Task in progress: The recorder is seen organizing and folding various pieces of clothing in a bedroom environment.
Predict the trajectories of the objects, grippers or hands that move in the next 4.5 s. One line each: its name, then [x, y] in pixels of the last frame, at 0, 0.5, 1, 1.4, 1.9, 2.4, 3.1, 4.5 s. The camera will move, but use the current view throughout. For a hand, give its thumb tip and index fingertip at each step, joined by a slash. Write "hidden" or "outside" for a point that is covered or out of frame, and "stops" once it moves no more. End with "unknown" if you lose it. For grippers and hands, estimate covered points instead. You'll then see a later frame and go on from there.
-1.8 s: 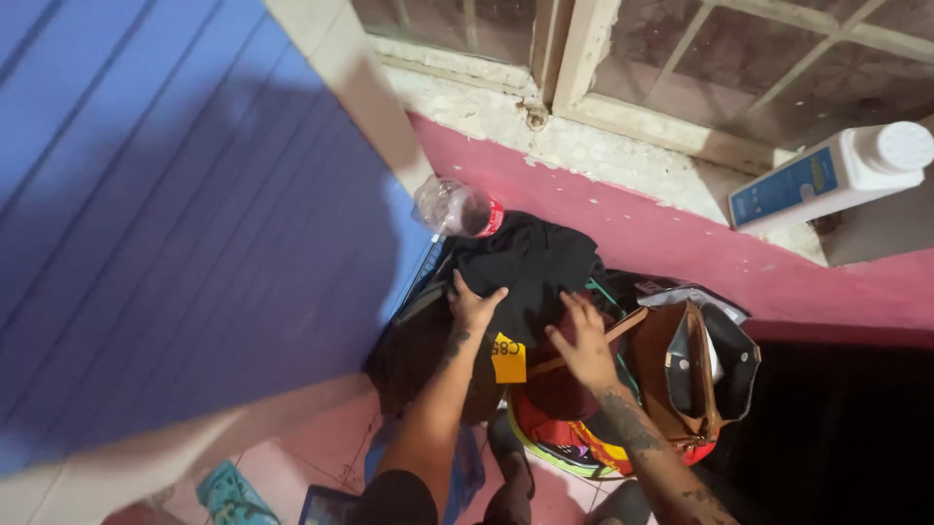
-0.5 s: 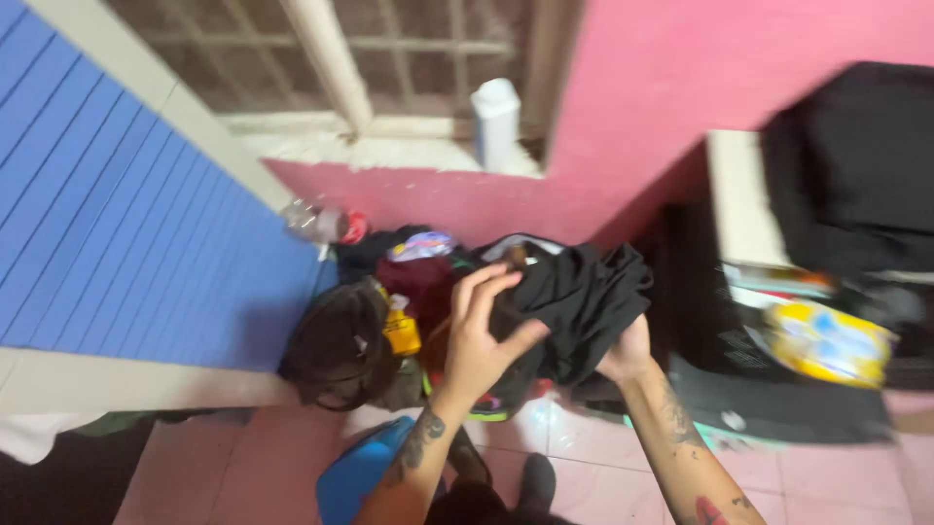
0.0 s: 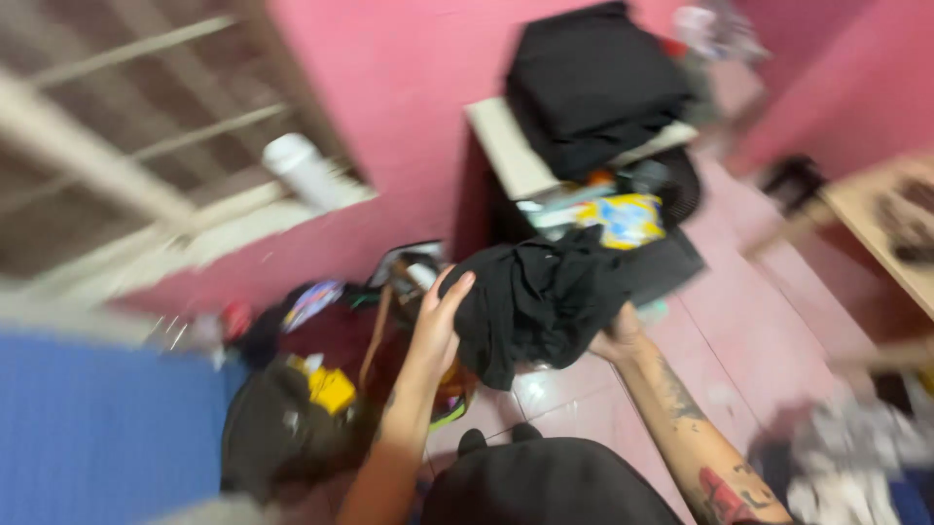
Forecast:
crumpled black garment: [534, 303] [826, 340] outside outside outside outside outside hidden
left hand: [466, 277]/[469, 261] [749, 310]/[758, 305] outside outside outside outside outside [826, 207]/[807, 157]
right hand: [624, 290]/[566, 268] [856, 350]/[830, 324] outside outside outside outside outside [849, 215]/[856, 161]

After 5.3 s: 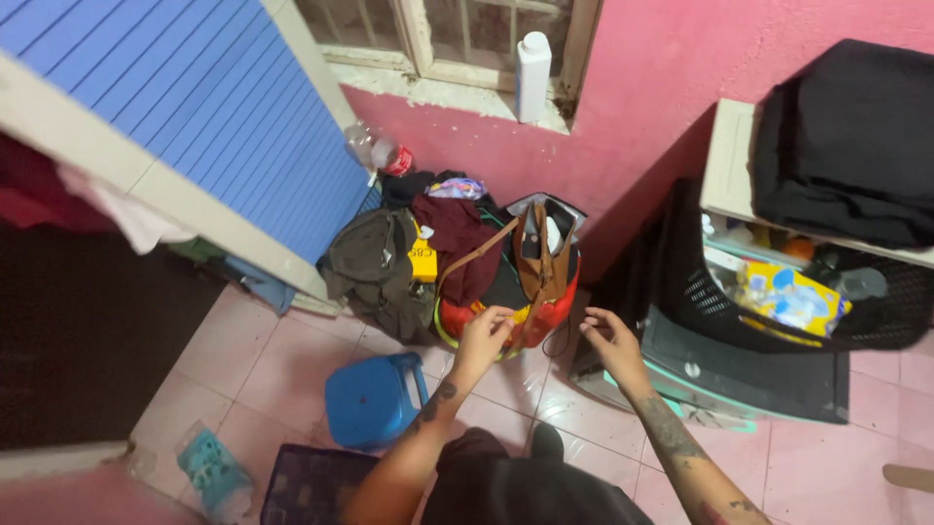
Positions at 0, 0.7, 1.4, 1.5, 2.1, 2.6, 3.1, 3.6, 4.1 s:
brown leather handbag: [543, 262] [506, 262] [491, 241] [487, 247] [479, 349] [495, 394] [551, 459] [620, 494] [693, 461]
left hand: [512, 322]/[510, 312] [493, 254]/[480, 244] [482, 230]/[476, 223] [480, 230]/[477, 222] [474, 322]/[478, 309] [527, 489]/[540, 432] [510, 353]/[528, 342] [530, 412]/[518, 411] [500, 469]/[492, 469]
right hand: [583, 327]/[587, 309] [524, 242]/[542, 236] [519, 235]/[517, 235] [519, 237]/[520, 226] [510, 340]/[500, 333] [542, 381]/[530, 384] [588, 451]/[570, 440] [654, 487]/[639, 484] [761, 488]/[740, 465]

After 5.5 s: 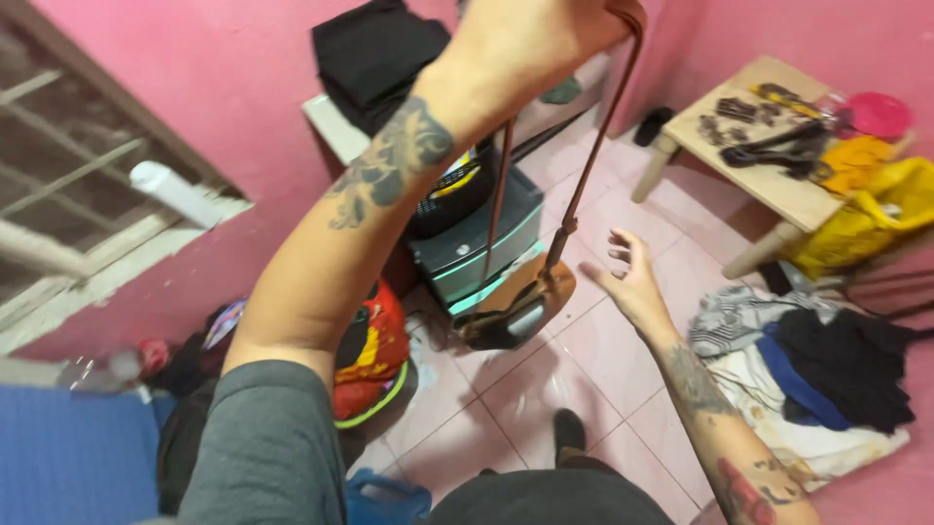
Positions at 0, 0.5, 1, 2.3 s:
brown leather handbag: hidden [621, 289] [727, 227] [768, 82]
right hand: [588, 272]/[616, 236] [628, 273]/[625, 262] [793, 195]/[780, 194] [836, 87]/[823, 114]

